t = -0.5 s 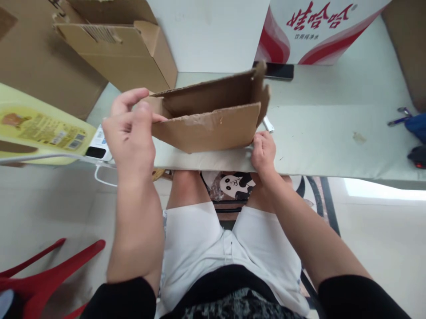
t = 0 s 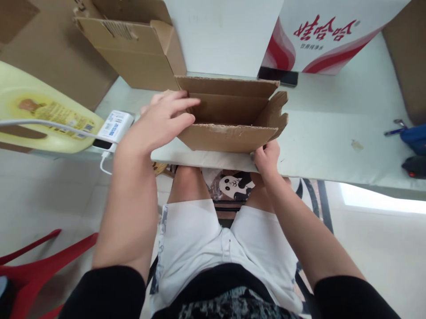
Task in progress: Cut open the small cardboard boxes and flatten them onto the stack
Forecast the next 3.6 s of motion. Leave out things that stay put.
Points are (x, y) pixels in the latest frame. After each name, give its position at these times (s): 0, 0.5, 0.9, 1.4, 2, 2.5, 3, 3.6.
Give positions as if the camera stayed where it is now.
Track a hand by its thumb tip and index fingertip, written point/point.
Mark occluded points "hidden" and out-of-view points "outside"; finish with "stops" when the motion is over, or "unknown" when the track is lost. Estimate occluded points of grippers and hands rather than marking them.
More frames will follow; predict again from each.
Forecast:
small brown cardboard box: (230, 117) (227, 115) (226, 118) (240, 120) (237, 123) (238, 127) (240, 112) (248, 125)
right hand: (259, 141)/(259, 145) (262, 134)/(253, 118) (254, 133)/(251, 119) (263, 147)/(261, 150) (256, 131)/(296, 88) (269, 130)/(262, 114) (269, 163)/(280, 127) (266, 161)/(266, 140)

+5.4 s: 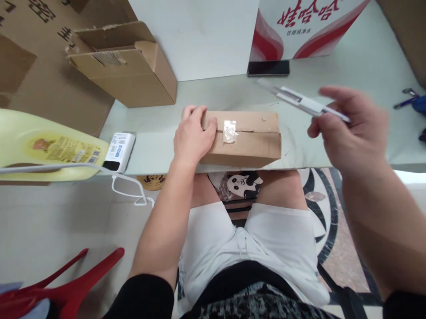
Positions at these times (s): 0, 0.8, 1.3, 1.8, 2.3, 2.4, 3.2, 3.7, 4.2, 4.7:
white utility knife: (308, 104) (258, 134) (252, 133) (269, 131) (249, 134) (247, 134) (255, 135) (277, 133) (269, 132) (256, 133)
left hand: (211, 118)/(210, 110) (211, 120)/(209, 110) (213, 119)/(210, 109) (214, 118)/(210, 109) (214, 119)/(210, 108) (214, 119)/(210, 108) (215, 120)/(211, 108) (208, 126)/(208, 100) (208, 123)/(210, 105) (210, 125)/(212, 112)
right hand: (307, 122)/(297, 107) (281, 139)/(260, 131) (279, 140)/(257, 132) (299, 138)/(274, 131) (278, 141)/(255, 135) (277, 141)/(253, 135) (293, 139)/(262, 135) (303, 145)/(281, 134) (298, 142)/(275, 132) (283, 141)/(264, 133)

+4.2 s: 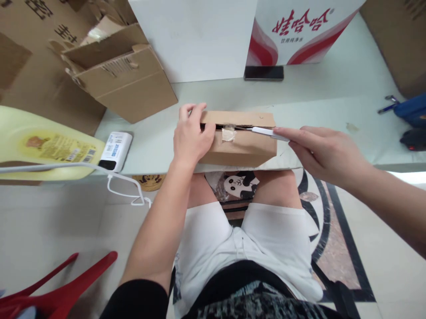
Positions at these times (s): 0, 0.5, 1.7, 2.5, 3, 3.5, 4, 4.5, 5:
white utility knife: (265, 132) (253, 133) (239, 135) (257, 134) (257, 133) (250, 135) (245, 133) (245, 133) (313, 136)
left hand: (207, 123)/(208, 106) (208, 125)/(210, 112) (220, 134)/(234, 129) (223, 135)/(235, 130) (230, 137)/(235, 132) (229, 137)/(234, 130) (230, 136)/(236, 129) (230, 137)/(236, 127) (230, 138)/(234, 124)
right hand: (292, 142)/(270, 132) (278, 141)/(260, 133) (275, 145)/(246, 138) (295, 142)/(267, 135) (288, 140)/(265, 133) (292, 140)/(259, 136) (287, 138)/(255, 133) (280, 139)/(254, 135) (334, 151)/(315, 134)

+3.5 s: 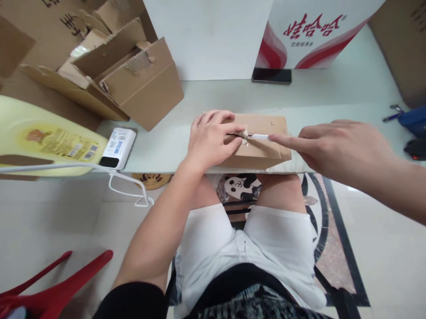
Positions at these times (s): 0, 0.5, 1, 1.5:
white utility knife: (261, 137) (256, 135) (255, 135) (327, 141)
right hand: (304, 144)/(269, 139) (300, 142)/(266, 135) (292, 143)/(264, 137) (348, 157)/(328, 139)

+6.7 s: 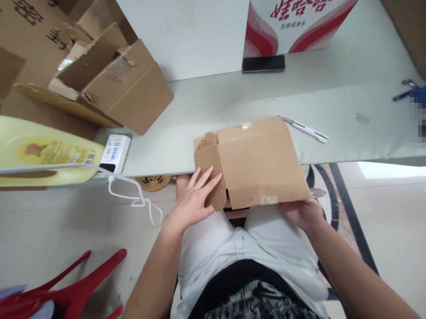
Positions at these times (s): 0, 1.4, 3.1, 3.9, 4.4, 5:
small brown cardboard box: (253, 164) (242, 205) hidden (356, 25) stops
black smartphone: (264, 64) (264, 64) (264, 64) (260, 68) (334, 119) (322, 131)
left hand: (206, 205)/(221, 175) (185, 179)/(190, 172) (206, 159)/(202, 148) stops

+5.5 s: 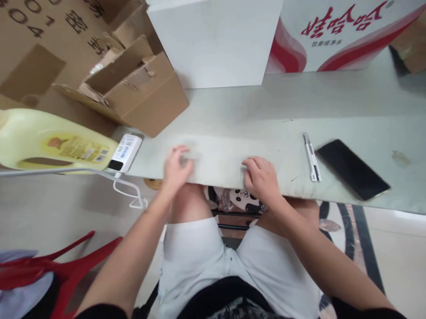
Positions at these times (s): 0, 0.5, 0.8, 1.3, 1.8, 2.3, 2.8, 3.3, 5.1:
small brown cardboard box with torn flap: (140, 90) (157, 97) (223, 141) (249, 168) (248, 152) (264, 142) (268, 141) (224, 104) (219, 122)
white utility knife: (311, 158) (311, 158) (311, 158) (311, 158) hidden hidden hidden hidden (280, 142)
left hand: (189, 160)/(191, 152) (144, 111)/(131, 101) (197, 168)/(186, 160) (200, 174)/(188, 144) (187, 163)/(193, 133) (221, 155)/(225, 140) (233, 141)/(234, 136) (174, 134)/(186, 127) (179, 116)/(186, 122)
right hand: (248, 170)/(243, 166) (245, 170)/(243, 165) (267, 174)/(270, 163) (283, 197)/(269, 185) (276, 180)/(285, 124) (311, 149)/(324, 99) (312, 134)/(284, 135) (298, 126)/(282, 124) (286, 154)/(284, 134)

